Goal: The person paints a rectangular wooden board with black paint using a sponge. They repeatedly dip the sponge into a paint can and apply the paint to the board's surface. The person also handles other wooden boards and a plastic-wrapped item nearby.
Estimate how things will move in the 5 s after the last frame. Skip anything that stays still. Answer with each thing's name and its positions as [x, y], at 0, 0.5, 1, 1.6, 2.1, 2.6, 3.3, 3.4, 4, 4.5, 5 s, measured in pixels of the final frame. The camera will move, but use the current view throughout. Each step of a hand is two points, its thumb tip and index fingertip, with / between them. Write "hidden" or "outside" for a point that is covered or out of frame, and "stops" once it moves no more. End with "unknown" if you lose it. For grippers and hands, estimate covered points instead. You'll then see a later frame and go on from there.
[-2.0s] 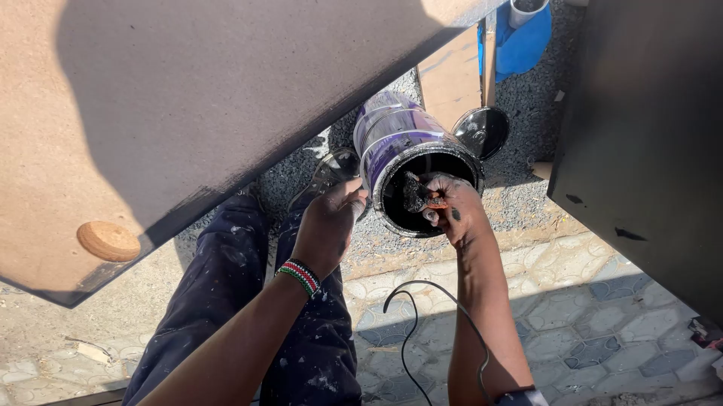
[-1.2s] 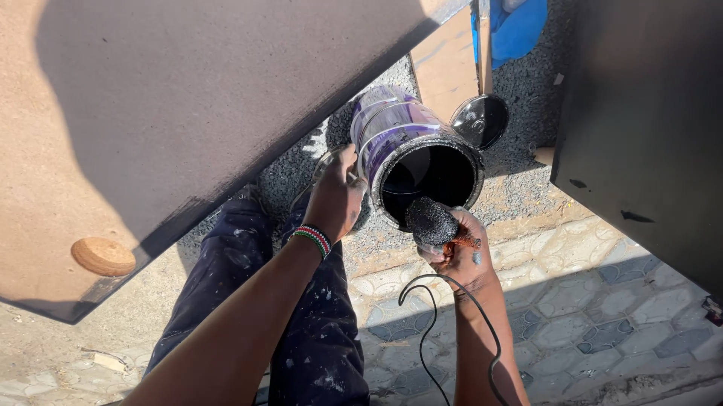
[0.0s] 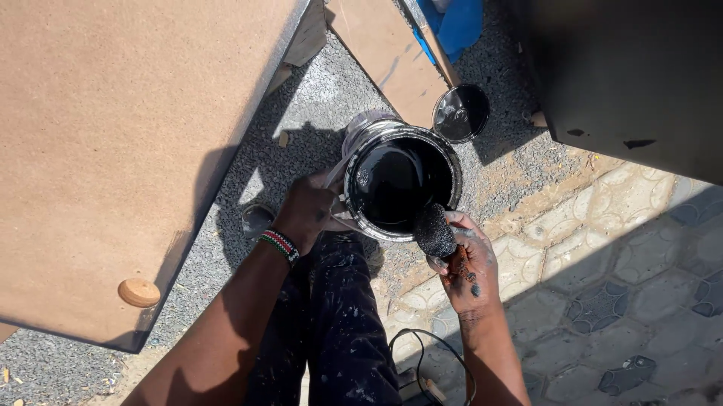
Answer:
paint-soaked orange sponge: [437, 236] [433, 233] [434, 232] [417, 190] [400, 174] [400, 176] [390, 191] [384, 192] [395, 201] [476, 20] outside
open purple can of black paint: [400, 183] [405, 208] [401, 168] [401, 167] [396, 162] [386, 170] stops
left hand: [340, 196]/[351, 162] [351, 230]/[358, 201] [354, 197]/[356, 167] [352, 199]/[356, 171] [355, 191]/[362, 169] [337, 178]/[329, 164] [339, 195]/[346, 170] [338, 196]/[348, 170] [339, 201]/[349, 177] [204, 160]/[217, 216] [144, 1]/[121, 82]
right hand: [443, 236]/[442, 218] [438, 232]/[437, 216] [440, 232]/[440, 216] [413, 193]/[425, 176] [407, 174]/[411, 170] [409, 170]/[416, 168] [382, 194]/[388, 174] [385, 194]/[383, 179] [397, 188]/[405, 198] [474, 13]/outside outside

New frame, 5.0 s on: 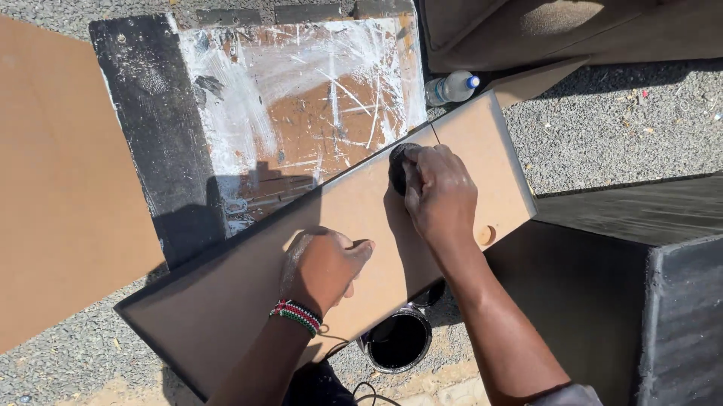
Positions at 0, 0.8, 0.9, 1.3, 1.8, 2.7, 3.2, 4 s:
paint-soaked orange sponge: [402, 169] [313, 194] [395, 146] [329, 230] [343, 266] [409, 383] [389, 335] [389, 341]
left hand: [372, 246]/[345, 274] [351, 276]/[333, 291] [349, 274]/[332, 290] [314, 267]/[321, 301] [305, 250]/[309, 292] [349, 325]/[356, 361] [368, 372]/[366, 362] [354, 344]/[354, 336]
right hand: [419, 166]/[423, 166] [324, 220]/[317, 205] [395, 149]/[391, 137] [350, 264]/[334, 241] [356, 293]/[349, 283] [410, 372]/[410, 373] [391, 337]/[395, 334] [394, 338]/[390, 329]

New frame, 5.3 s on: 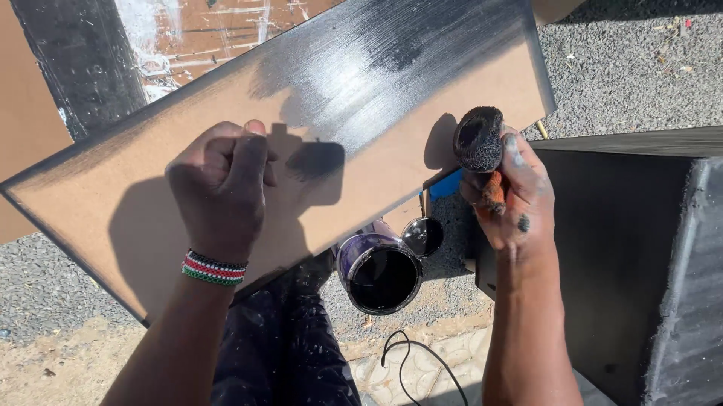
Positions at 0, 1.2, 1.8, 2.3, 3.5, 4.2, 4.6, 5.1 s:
paint-soaked orange sponge: [481, 149] [527, 116] [552, 57] [510, 58] [406, 171] [287, 318] [379, 286] [368, 279]
left hand: [254, 118]/[272, 160] [279, 113]/[273, 148] [263, 114]/[271, 139] [267, 107]/[274, 133] [258, 108]/[272, 148] [271, 121]/[278, 155] [333, 319]/[339, 324] [332, 307]/[332, 295]
right hand: [502, 140]/[487, 130] [534, 118]/[538, 109] [558, 58]/[562, 46] [519, 62]/[525, 50] [423, 189]/[416, 185] [274, 317]/[270, 308] [374, 288]/[381, 277] [372, 279]/[379, 278]

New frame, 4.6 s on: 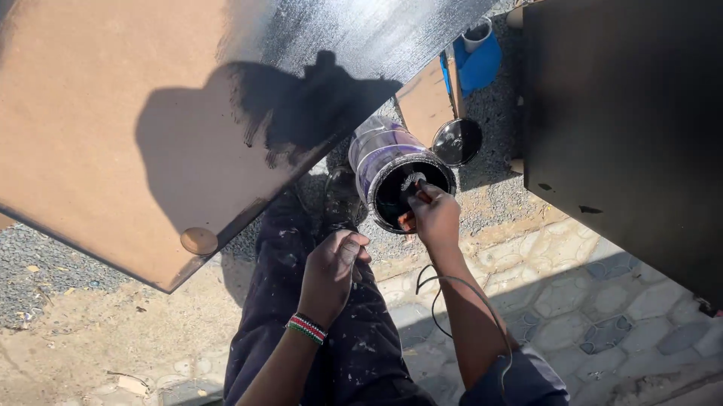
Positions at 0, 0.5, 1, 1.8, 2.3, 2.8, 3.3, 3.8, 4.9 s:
paint-soaked orange sponge: [411, 198] [400, 193] [410, 205] [411, 207] [414, 223] [72, 97] outside outside [43, 32]
rectangular wooden board with two round holes: [203, 90] [203, 90] [203, 90] [203, 90] [203, 90] [203, 90] [280, 5] [231, 0] [216, 36]
left hand: [355, 240]/[365, 244] [357, 228]/[356, 215] [364, 229]/[369, 209] [362, 235]/[365, 202] [280, 282]/[313, 250] outside outside outside outside/[88, 165]
right hand: [405, 201]/[412, 189] [404, 192]/[412, 190] [414, 210]/[411, 202] [408, 192]/[415, 197] [406, 214]/[398, 206] [44, 76]/[53, 55] outside outside [41, 33]/[48, 18]

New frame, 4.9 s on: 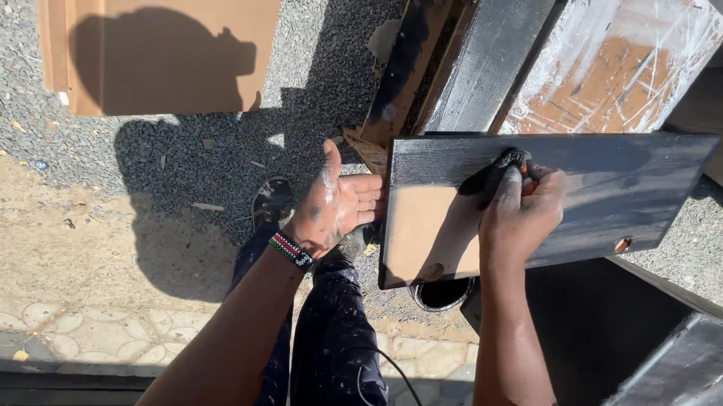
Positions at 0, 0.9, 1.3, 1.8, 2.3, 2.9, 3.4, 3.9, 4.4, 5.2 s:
paint-soaked orange sponge: [511, 167] [430, 335] [474, 325] [443, 302] [448, 301] [430, 276] [433, 291] [434, 294] [511, 338] [379, 239]
rectangular wooden board with two round holes: [537, 205] [531, 196] [421, 216] [421, 216] [421, 216] [421, 216] [421, 216] [421, 216] [421, 216] [553, 199]
left hand: [321, 140]/[386, 180] [354, 266]/[370, 273] [415, 286]/[415, 290] [419, 278]/[416, 279] [420, 274]/[418, 273] [425, 269]/[425, 272] [420, 267]/[421, 270] [419, 268]/[421, 272] [457, 323]/[458, 321] [374, 118]/[391, 167]
right hand: [517, 172]/[526, 172] [428, 326]/[426, 328] [468, 327]/[471, 319] [442, 302]/[444, 294] [448, 302]/[452, 295] [436, 278]/[436, 276] [436, 281]/[434, 280] [441, 284]/[430, 289] [527, 339]/[504, 322] [376, 257]/[372, 251]

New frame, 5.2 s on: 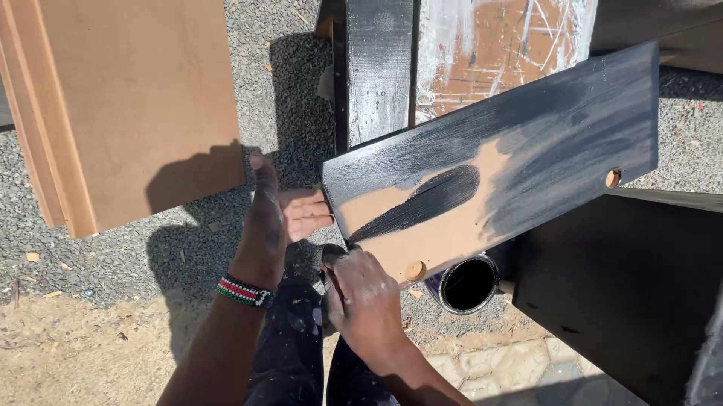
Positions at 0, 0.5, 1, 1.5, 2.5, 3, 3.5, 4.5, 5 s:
paint-soaked orange sponge: [332, 259] [340, 222] [390, 175] [574, 106] [471, 286] [491, 291] [446, 281] [451, 292] [444, 296]
rectangular wooden board with two round holes: [497, 164] [499, 162] [510, 151] [508, 160] [505, 163] [383, 197] stops
left hand: [251, 157]/[320, 191] [321, 124]/[294, 177] [336, 106]/[302, 177] [352, 118]/[303, 163] [394, 286]/[378, 277] [445, 290]/[424, 323] [448, 281]/[433, 277] [440, 283]/[437, 280] [441, 299]/[433, 283]
right hand: [336, 277]/[329, 273] [340, 245]/[335, 230] [394, 185]/[405, 195] [584, 105]/[590, 100] [476, 271]/[474, 249] [496, 277]/[497, 275] [451, 283]/[452, 282] [452, 287]/[449, 280] [447, 286]/[446, 290]

